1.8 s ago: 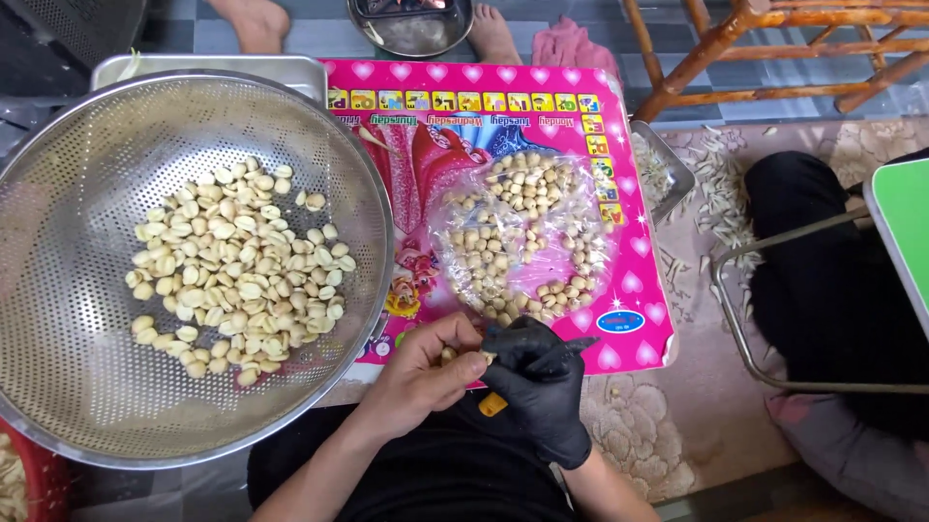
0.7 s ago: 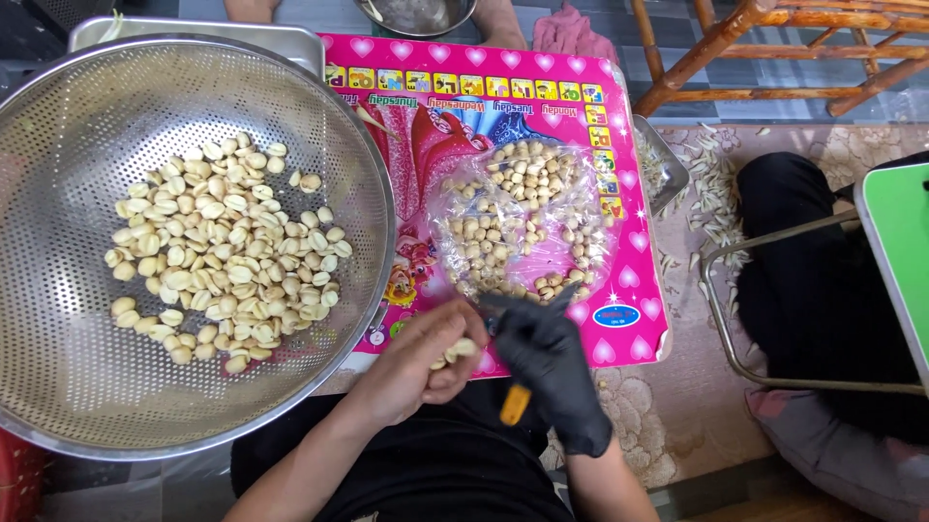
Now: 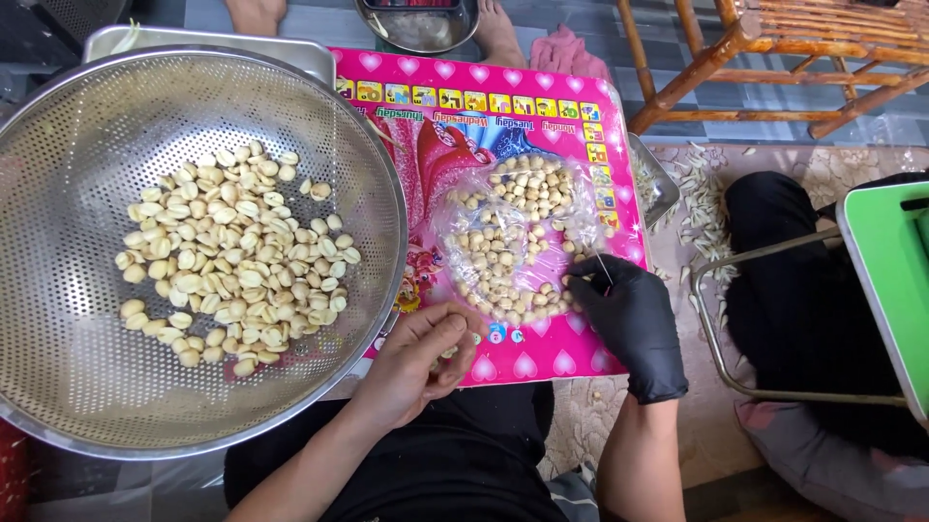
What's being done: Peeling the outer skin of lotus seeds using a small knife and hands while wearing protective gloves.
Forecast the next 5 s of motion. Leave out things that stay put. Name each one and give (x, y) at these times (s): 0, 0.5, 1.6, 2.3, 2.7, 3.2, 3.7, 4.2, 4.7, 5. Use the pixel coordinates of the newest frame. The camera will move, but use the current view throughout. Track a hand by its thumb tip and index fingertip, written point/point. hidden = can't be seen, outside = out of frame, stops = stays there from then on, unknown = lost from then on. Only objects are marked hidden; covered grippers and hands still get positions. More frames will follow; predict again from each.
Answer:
small knife with yellow handle: (617, 297) (551, 354) (572, 383) (528, 362) (525, 382) (516, 382) (518, 383) (515, 382) (527, 386) (512, 390)
handful of split lotus seeds: (453, 345) hidden (439, 349) (441, 356) (426, 345) (424, 344) (426, 351) (429, 346) stops
pale lotus seed: hidden hidden (523, 364) (487, 338) (474, 333) (470, 336) (476, 345) (470, 340) (477, 333) hidden
left hand: (459, 321)/(479, 329) (489, 344)/(498, 328) (482, 344)/(485, 352) (485, 353)/(480, 331) (477, 353)/(470, 327) (471, 356)/(464, 331) (482, 364)/(473, 343) (473, 358)/(472, 339) (469, 356)/(477, 332) (440, 312)/(461, 319)
right hand: (573, 288)/(572, 277) (514, 329)/(504, 328) (527, 373)/(517, 364) (506, 331)/(505, 342) (509, 369)/(490, 324) (503, 381)/(487, 331) (508, 380)/(490, 343) (501, 377)/(484, 337) (519, 363)/(496, 327) (493, 376)/(476, 323)

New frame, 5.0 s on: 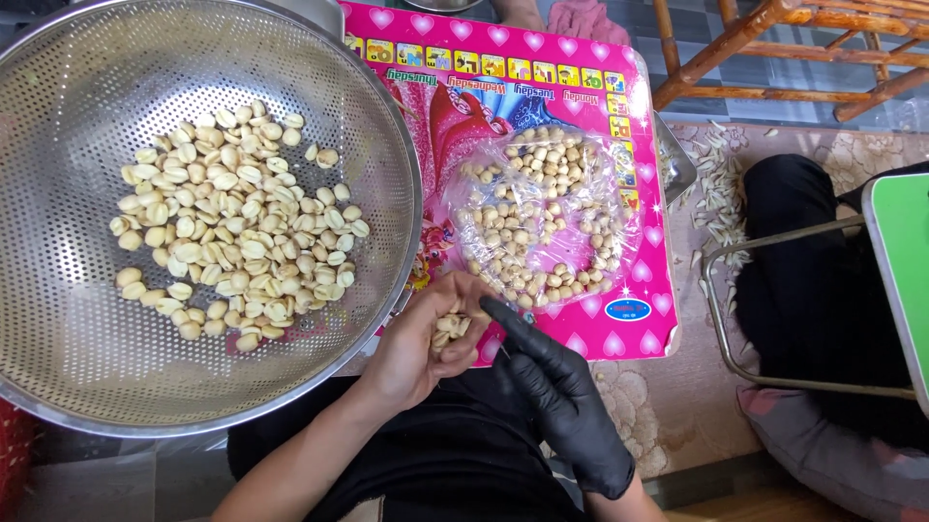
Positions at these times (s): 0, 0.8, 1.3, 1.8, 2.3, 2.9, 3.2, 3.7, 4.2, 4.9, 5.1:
small knife with yellow handle: (528, 380) (597, 309) (579, 332) (568, 355) (517, 376) (521, 378) (589, 375) (571, 369) (541, 371) (542, 379) (540, 382)
handful of split lotus seeds: (449, 331) (442, 324) (458, 327) (452, 327) (438, 312) (440, 335) hidden hidden hidden hidden hidden
pale lotus seed: hidden hidden (517, 334) (502, 330) (481, 307) (489, 315) (578, 315) (551, 306) (502, 312) (510, 299) (506, 297)
left hand: (456, 297)/(479, 305) (443, 283)/(473, 282) (503, 330)/(519, 308) (498, 338)/(510, 331) (468, 316)/(479, 302) (495, 333)/(499, 303) (409, 380)/(412, 362) (554, 404)/(529, 357) (499, 332)/(507, 304) (477, 301)/(497, 295) (479, 308)/(503, 286)
right hand: (509, 365)/(492, 309) (553, 300)/(546, 277) (527, 347)/(521, 321) (514, 339)/(515, 301) (505, 360)/(500, 301) (516, 365)/(503, 313) (589, 371)/(571, 310) (575, 356)/(564, 302) (535, 358)/(518, 317) (549, 350)/(529, 302) (545, 349)/(523, 308)

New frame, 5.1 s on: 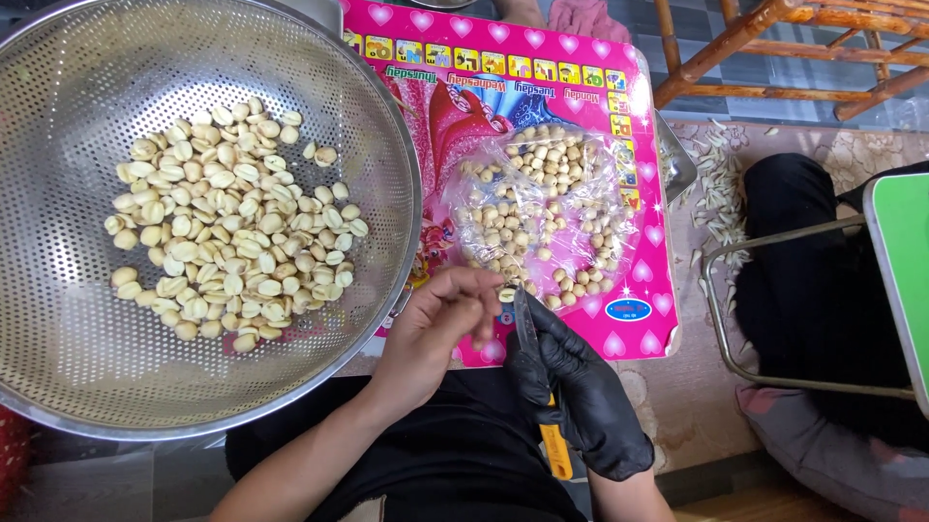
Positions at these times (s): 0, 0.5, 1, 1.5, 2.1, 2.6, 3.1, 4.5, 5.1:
small knife with yellow handle: (540, 380) (555, 371) (548, 372) (542, 371) (547, 369) (542, 366) (614, 311) (549, 369) (540, 363)
pale lotus seed: (507, 294) (493, 315) (491, 321) (485, 313) (488, 317) (483, 309) hidden hidden hidden
left hand: (480, 306)/(503, 283) (493, 324)/(499, 310) (491, 331)/(497, 317) (482, 321)/(489, 304) (488, 325)/(491, 309) (479, 318)/(487, 302) (463, 307)/(472, 309) (493, 325)/(496, 315) (486, 338)/(490, 311)
right hand: (545, 347)/(524, 306) (537, 363)/(512, 325) (539, 369)/(512, 329) (532, 356)/(511, 318) (538, 364)/(511, 323) (533, 353)/(508, 318) (580, 291)/(580, 255) (514, 413)/(505, 311) (526, 370)/(507, 314)

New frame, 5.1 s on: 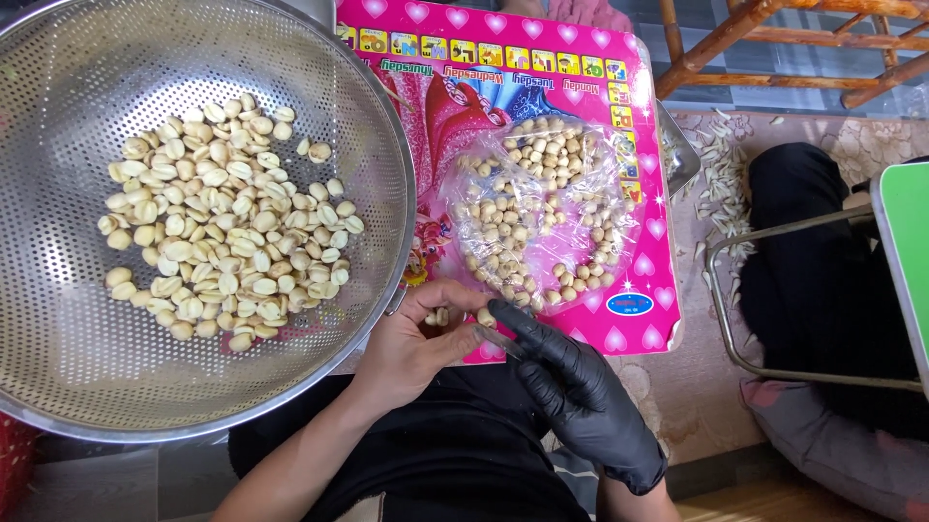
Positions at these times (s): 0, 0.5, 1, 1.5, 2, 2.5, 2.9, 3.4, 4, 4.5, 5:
small knife with yellow handle: (534, 362) (518, 360) (532, 357) (518, 364) (591, 247) (549, 340) (549, 351) (531, 371) (525, 371) (526, 377) (514, 370)
pale lotus seed: (485, 316) (470, 309) (486, 302) (469, 302) hidden hidden hidden hidden hidden hidden hidden
pale lotus seed: hidden hidden hidden hidden hidden hidden (489, 329) (477, 323) (479, 326) (475, 328) (468, 317)
few lotus seed halves: (437, 316) (434, 312) (429, 315) (425, 326) (422, 337) (427, 331) (431, 326) stops
left hand: (480, 338)/(484, 311) (466, 335)/(479, 307) (473, 311)/(489, 291) (449, 289)/(474, 285) (430, 269)/(433, 345) (485, 318)/(491, 325) (479, 334)/(477, 340) (480, 339)/(466, 330) (484, 343)/(472, 329) (479, 352)/(469, 326) (473, 329)/(467, 315)
right hand: (520, 370)/(500, 313) (505, 365)/(478, 316) (521, 344)/(503, 287) (506, 356)/(486, 296) (551, 230)/(552, 216) (510, 337)/(496, 288) (488, 347)/(484, 319) (518, 380)/(496, 315) (512, 380)/(494, 327) (512, 381)/(491, 332) (500, 373)/(482, 316)

